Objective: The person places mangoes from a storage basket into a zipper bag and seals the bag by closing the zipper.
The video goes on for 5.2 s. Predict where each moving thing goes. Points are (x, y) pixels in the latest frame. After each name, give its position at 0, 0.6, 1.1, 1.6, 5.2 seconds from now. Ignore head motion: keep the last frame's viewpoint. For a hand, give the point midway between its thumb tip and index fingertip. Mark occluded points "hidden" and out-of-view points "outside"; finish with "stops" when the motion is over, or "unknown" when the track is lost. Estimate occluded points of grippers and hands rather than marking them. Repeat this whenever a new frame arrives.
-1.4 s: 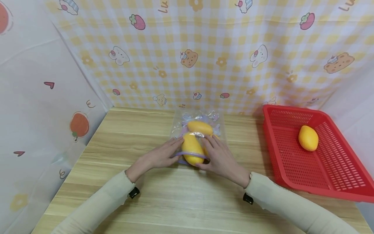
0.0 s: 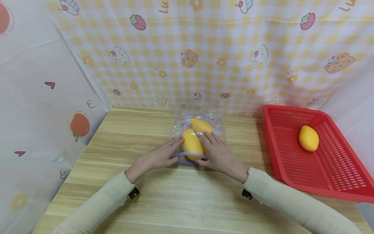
right hand: (196, 150) (202, 148) (230, 136) (254, 130) unknown

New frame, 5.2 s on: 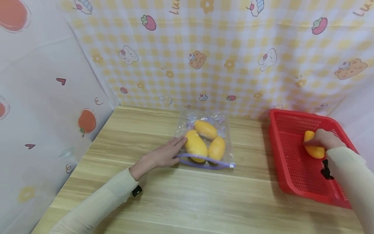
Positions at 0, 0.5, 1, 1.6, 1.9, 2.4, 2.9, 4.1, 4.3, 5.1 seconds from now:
long yellow mango: hidden hidden (313, 137) (307, 137) (299, 138) (281, 140) (255, 149) (221, 176) (219, 177) (210, 181)

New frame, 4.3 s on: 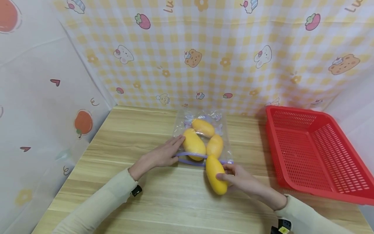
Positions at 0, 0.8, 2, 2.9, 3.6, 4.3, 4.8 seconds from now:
long yellow mango: (216, 175) (208, 179) (201, 175) (198, 175) (197, 173) (196, 173) (196, 169)
right hand: (214, 175) (206, 179) (198, 174) (196, 176) (195, 173) (195, 174) (196, 169)

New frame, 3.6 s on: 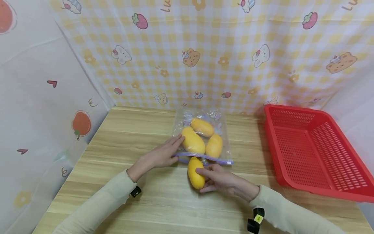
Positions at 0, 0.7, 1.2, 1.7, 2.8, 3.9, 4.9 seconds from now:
long yellow mango: (196, 173) (196, 173) (195, 169) (194, 170) (190, 168) (188, 166) (186, 164)
right hand: (194, 173) (194, 174) (196, 169) (196, 169) (189, 178) (188, 177) (186, 174)

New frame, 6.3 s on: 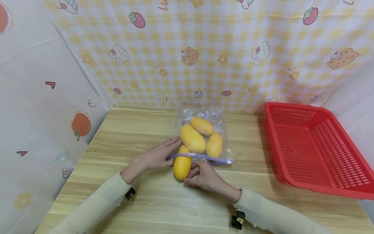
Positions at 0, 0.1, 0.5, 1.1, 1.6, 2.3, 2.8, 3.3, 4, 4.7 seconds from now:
long yellow mango: (182, 163) (182, 163) (182, 165) (182, 163) (183, 161) (183, 161) (184, 158) (185, 154) stops
right hand: (184, 177) (184, 177) (187, 180) (182, 185) (181, 185) (174, 186) (173, 182) (175, 175) (179, 175) (183, 177)

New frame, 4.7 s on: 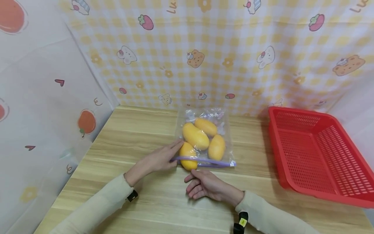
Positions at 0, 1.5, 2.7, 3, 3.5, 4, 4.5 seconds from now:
right hand: (186, 177) (177, 175) (184, 175) (182, 173) (179, 171) stops

